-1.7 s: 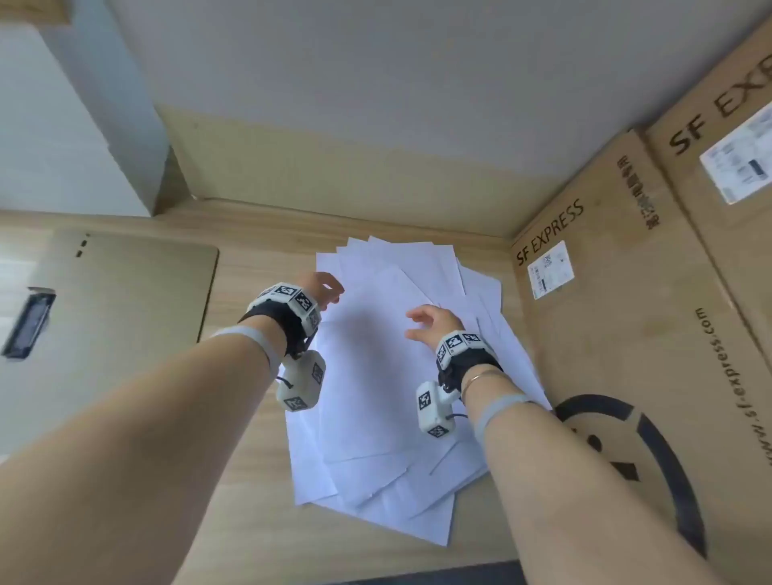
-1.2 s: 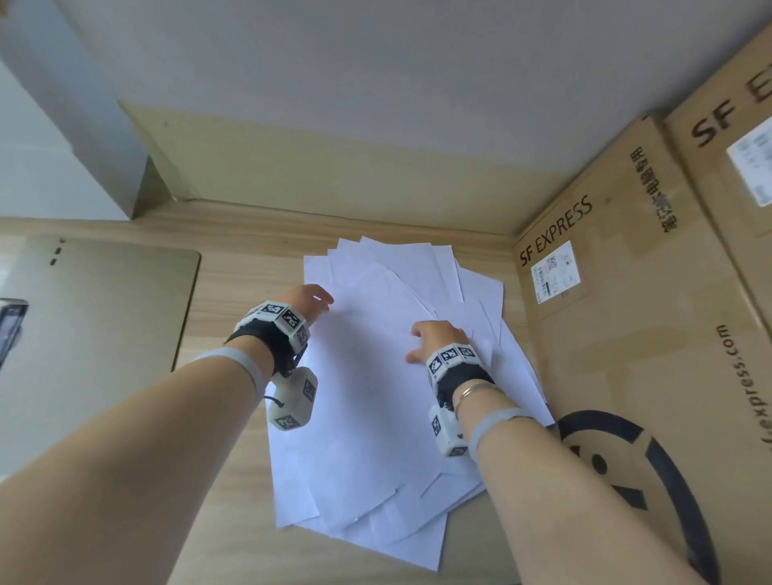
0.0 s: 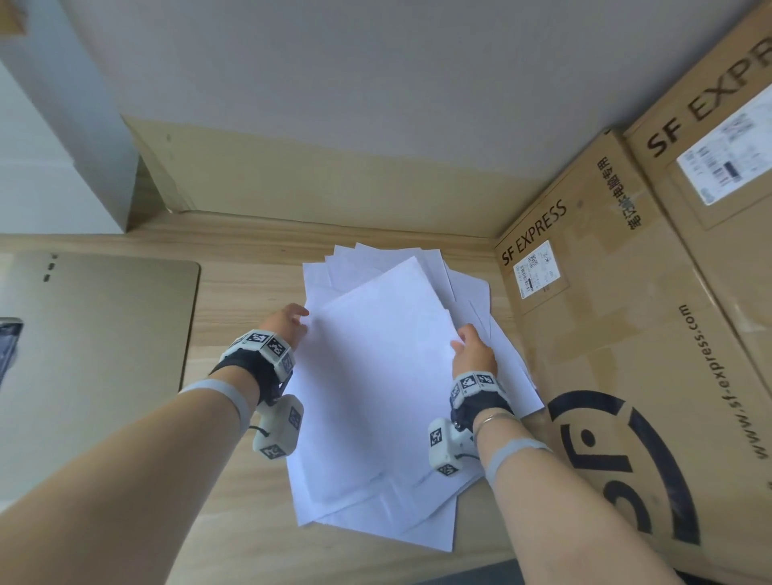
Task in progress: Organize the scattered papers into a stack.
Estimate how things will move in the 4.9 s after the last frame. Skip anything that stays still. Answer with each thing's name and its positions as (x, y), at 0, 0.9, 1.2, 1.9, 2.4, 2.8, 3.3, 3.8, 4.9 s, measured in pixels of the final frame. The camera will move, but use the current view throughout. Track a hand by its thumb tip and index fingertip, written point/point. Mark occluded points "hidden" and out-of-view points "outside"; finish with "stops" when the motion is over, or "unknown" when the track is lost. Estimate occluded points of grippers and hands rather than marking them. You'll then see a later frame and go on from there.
stack of white paper: (376, 368) (383, 368) (367, 377) (364, 378) (369, 351) (369, 344) (320, 357) (312, 350) (314, 359)
white paper sheet: hidden hidden hidden hidden hidden hidden hidden (432, 356) (466, 314)
left hand: (301, 326)/(306, 314) (280, 327)/(285, 305) (307, 326)/(317, 320) (305, 331)/(302, 323) (299, 322)/(281, 303) (343, 317)/(319, 305) (278, 337)/(267, 325) (267, 326)/(256, 320) (265, 339)/(261, 333)
right hand: (469, 349)/(458, 335) (477, 352)/(473, 355) (426, 338)/(429, 327) (409, 331)/(409, 317) (434, 310)/(429, 291) (425, 333)/(430, 307) (430, 350)/(419, 307) (439, 328)/(455, 311) (523, 306)/(518, 311)

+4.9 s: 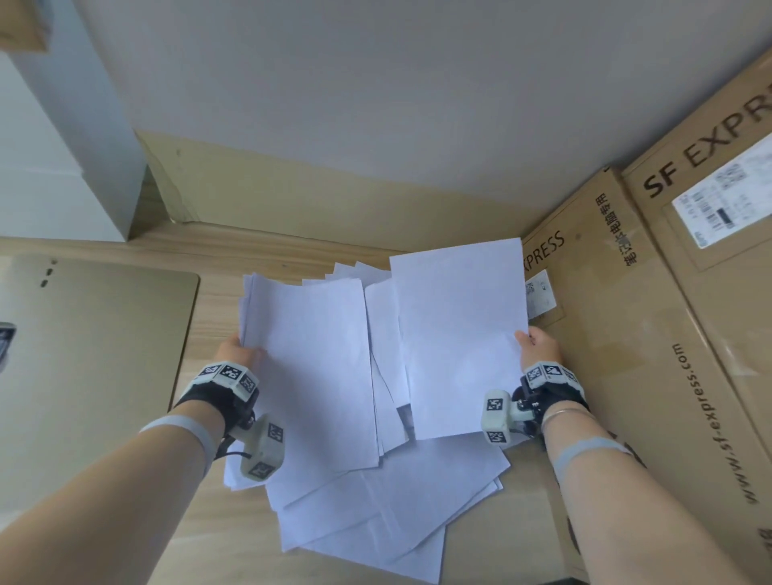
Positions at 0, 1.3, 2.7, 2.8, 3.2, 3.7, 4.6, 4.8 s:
stack of white paper: (308, 376) (307, 362) (308, 368) (312, 369) (312, 370) (324, 375) (352, 318) (355, 309)
white paper sheets: hidden (413, 350) (411, 348) (421, 343) (457, 328) hidden hidden hidden
left hand: (260, 355)/(255, 348) (255, 355)/(251, 348) (259, 356)/(249, 349) (259, 358)/(249, 350) (262, 357)/(255, 349) (297, 368)/(284, 362) (310, 311)/(303, 278) (311, 319)/(309, 306)
right hand: (519, 333)/(513, 337) (386, 335)/(393, 316) (442, 347)/(453, 339) (465, 344)/(470, 344) (504, 328)/(503, 331) (358, 364)/(386, 329) (389, 325)/(401, 313) (392, 326)/(399, 318)

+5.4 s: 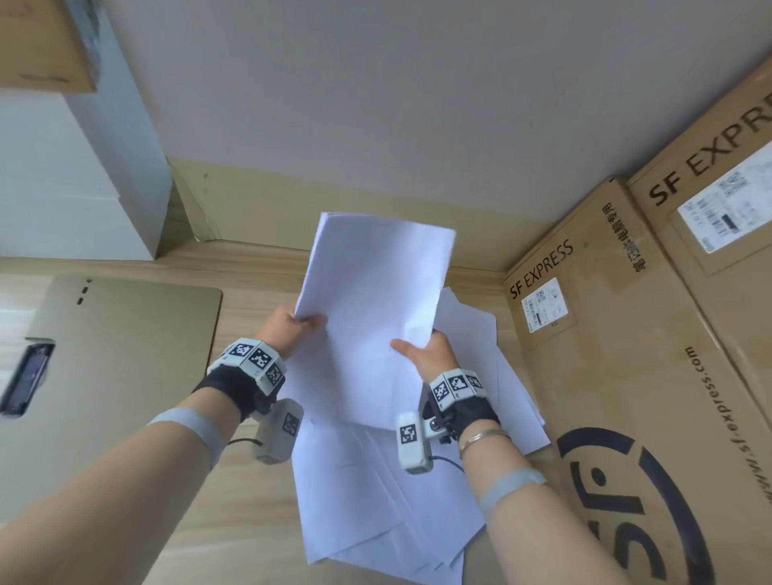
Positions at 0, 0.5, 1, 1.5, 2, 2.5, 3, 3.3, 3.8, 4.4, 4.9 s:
stack of white paper: (368, 320) (339, 354) (338, 350) (334, 364) (324, 384) (316, 392) (327, 401) (323, 393) (319, 386) (323, 392) (325, 393)
white paper sheets: hidden (444, 396) (441, 385) (434, 401) (422, 429) (453, 392) (336, 399) hidden hidden hidden hidden
left hand: (324, 318)/(323, 320) (301, 354)/(289, 360) (302, 352)/(292, 356) (299, 362)/(282, 363) (290, 385)/(273, 387) (276, 393)/(262, 394) (292, 377)/(272, 393) (281, 389)/(269, 389) (279, 383)/(264, 389) (286, 389)/(271, 392) (286, 392)/(274, 393)
right hand: (393, 343)/(397, 337) (425, 321)/(431, 303) (427, 325)/(438, 293) (452, 380)/(471, 372) (447, 420)/(459, 393) (504, 387)/(505, 392) (389, 384)/(389, 381) (421, 402)/(441, 382) (414, 420)/(435, 393) (413, 431)/(448, 418) (439, 413)/(433, 414)

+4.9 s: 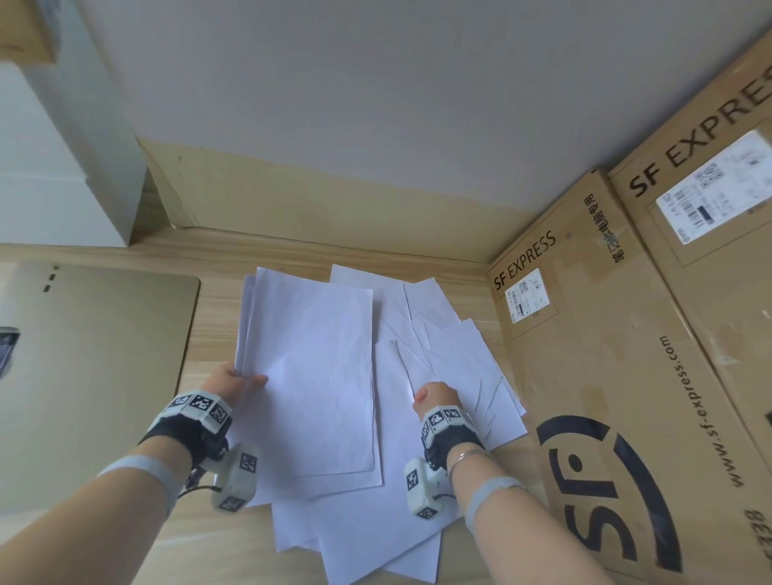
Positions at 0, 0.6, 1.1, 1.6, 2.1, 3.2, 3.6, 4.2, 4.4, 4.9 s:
white paper sheets: (392, 461) (397, 425) (399, 414) (454, 360) (316, 380) hidden hidden hidden hidden hidden
white paper sheets: hidden hidden hidden hidden hidden hidden (413, 428) (414, 417) (418, 396) (344, 373)
left hand: (267, 382)/(254, 384) (263, 382)/(251, 384) (267, 380)/(255, 382) (261, 386)/(254, 383) (277, 375)/(264, 383) (264, 366)/(248, 371) (262, 381)/(251, 387) (257, 381)/(248, 383) (259, 382)/(249, 383) (268, 372)/(262, 372)
right hand: (421, 403)/(416, 404) (400, 393)/(418, 367) (419, 374)/(428, 361) (507, 337)/(500, 345) (373, 355)/(370, 360) (469, 357)/(454, 352) (427, 379)/(434, 363) (448, 376)/(453, 375) (480, 367)/(469, 360) (406, 367)/(405, 371)

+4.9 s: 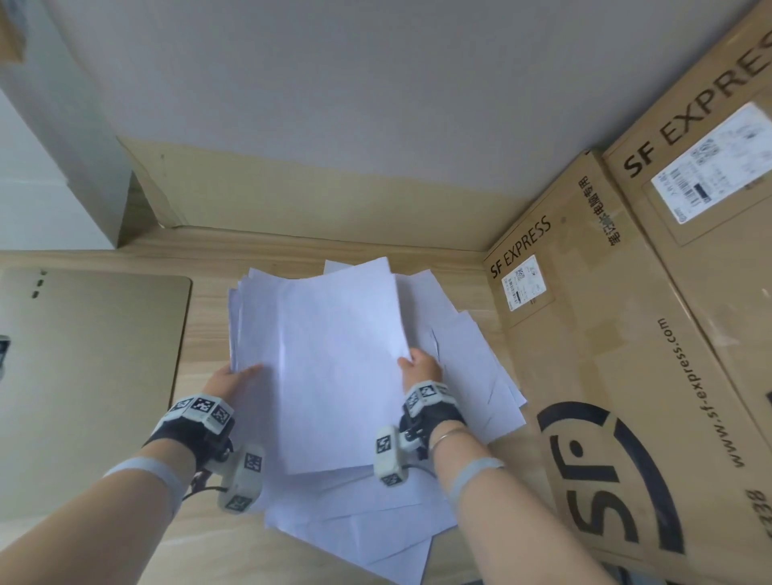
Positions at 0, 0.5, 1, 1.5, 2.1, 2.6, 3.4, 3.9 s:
stack of white paper: (302, 384) (279, 371) (276, 374) (281, 379) (286, 385) (285, 391) (299, 389) (301, 392)
white paper sheet: hidden (391, 440) (392, 436) (397, 397) (412, 350) (383, 322) (312, 367) hidden
left hand: (264, 370)/(258, 370) (232, 372)/(222, 377) (226, 375)/(218, 375) (227, 383)/(223, 382) (238, 384)/(232, 379) (237, 390)/(234, 381) (249, 388)/(235, 382) (251, 389)/(238, 381)
right hand: (403, 359)/(402, 363) (374, 392)/(377, 352) (387, 381)/(381, 358) (422, 349)/(425, 340) (471, 321)/(464, 318) (444, 320)/(442, 317) (443, 396)/(479, 388) (455, 381)/(459, 384)

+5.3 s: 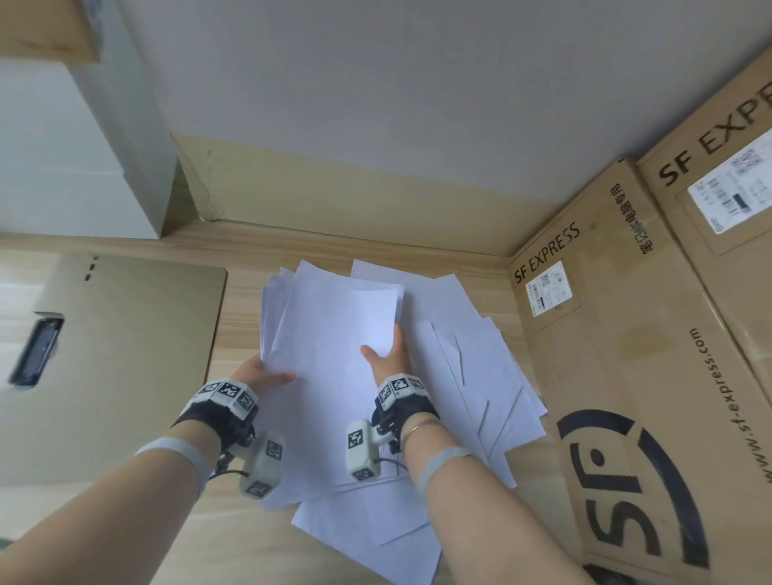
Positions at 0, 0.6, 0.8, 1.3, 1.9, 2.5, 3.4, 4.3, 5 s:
stack of white paper: (328, 380) (367, 241) (346, 281) (344, 278) (347, 299) (346, 326) (308, 356) (316, 382) (310, 376)
white paper sheet: hidden hidden hidden hidden hidden (476, 380) (457, 389) (326, 389) hidden
white paper sheets: hidden hidden hidden hidden hidden hidden (385, 517) (385, 517) (416, 462)
left hand: (297, 375)/(280, 367) (319, 272)/(306, 244) (307, 236)/(288, 208) (280, 193)/(267, 173) (307, 307)/(299, 284) (306, 330)/(299, 334) (270, 366)/(260, 369) (272, 378)/(267, 377) (263, 372)/(260, 369)
right hand: (365, 348)/(393, 324) (425, 258)/(433, 256) (410, 269)/(411, 246) (395, 268)/(418, 238) (374, 317)/(388, 308) (380, 337)/(386, 338) (503, 370)/(505, 368) (405, 382)/(421, 362) (424, 352)/(419, 334)

